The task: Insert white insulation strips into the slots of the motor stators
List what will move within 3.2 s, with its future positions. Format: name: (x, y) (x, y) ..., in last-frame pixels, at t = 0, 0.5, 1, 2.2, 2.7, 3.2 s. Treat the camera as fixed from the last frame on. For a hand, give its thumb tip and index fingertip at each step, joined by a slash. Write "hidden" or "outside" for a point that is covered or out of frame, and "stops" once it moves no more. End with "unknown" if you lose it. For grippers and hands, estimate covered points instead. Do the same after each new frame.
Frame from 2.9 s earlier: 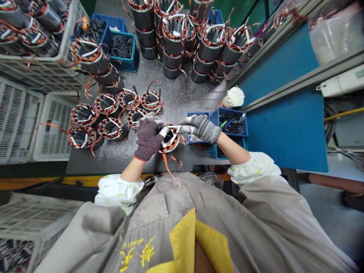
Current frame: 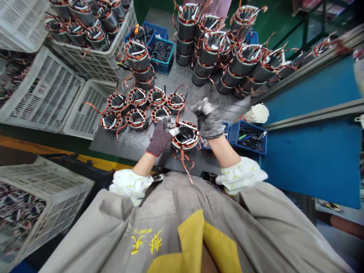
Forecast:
copper-wound motor stator: (185, 135) (181, 130) (148, 135) stops
left hand: (179, 129)/(170, 118) (193, 143)/(184, 139) (159, 141)/(154, 140) (176, 134)/(179, 127) (176, 133)/(169, 127) (177, 136)/(171, 130)
right hand: (192, 101)/(186, 113) (199, 120)/(199, 123) (185, 146)/(183, 145) (183, 142)/(181, 146) (178, 131)/(180, 127) (176, 140)/(176, 137)

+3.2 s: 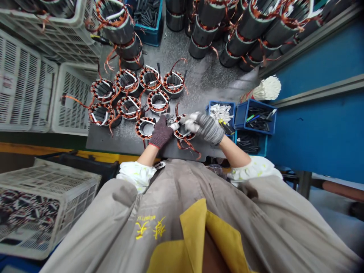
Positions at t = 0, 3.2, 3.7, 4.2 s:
copper-wound motor stator: (184, 128) (188, 103) stops
left hand: (177, 125)/(170, 118) (179, 138)/(173, 134) (186, 128)/(189, 121) (177, 122)/(176, 117)
right hand: (179, 131)/(177, 127) (183, 140)/(184, 145) (205, 144)/(209, 148) (190, 130)/(192, 124)

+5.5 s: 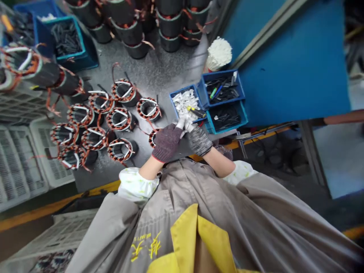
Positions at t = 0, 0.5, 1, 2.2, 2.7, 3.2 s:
copper-wound motor stator: (156, 139) (156, 139) (161, 139) (164, 142) (153, 137) (149, 132)
left hand: (183, 131)/(181, 121) (181, 107)/(179, 101) (160, 129)/(159, 125) (162, 137)/(163, 135) (148, 130)/(147, 129) (151, 140)/(149, 135)
right hand: (176, 128)/(172, 127) (222, 119)/(221, 119) (213, 120)/(211, 116) (160, 123)/(158, 127) (164, 117)/(161, 116) (206, 94)/(214, 95)

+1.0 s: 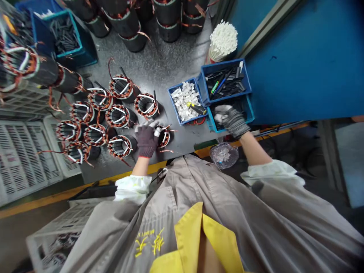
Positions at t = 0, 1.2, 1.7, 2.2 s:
copper-wound motor stator: (161, 136) (165, 140) (153, 134) (148, 130)
left hand: (157, 128)/(157, 122) (160, 135)/(161, 133) (146, 128)/(145, 127) (147, 138)/(145, 133)
right hand: (213, 117)/(212, 113) (158, 121)/(157, 125) (160, 115)/(158, 113) (206, 89)/(214, 90)

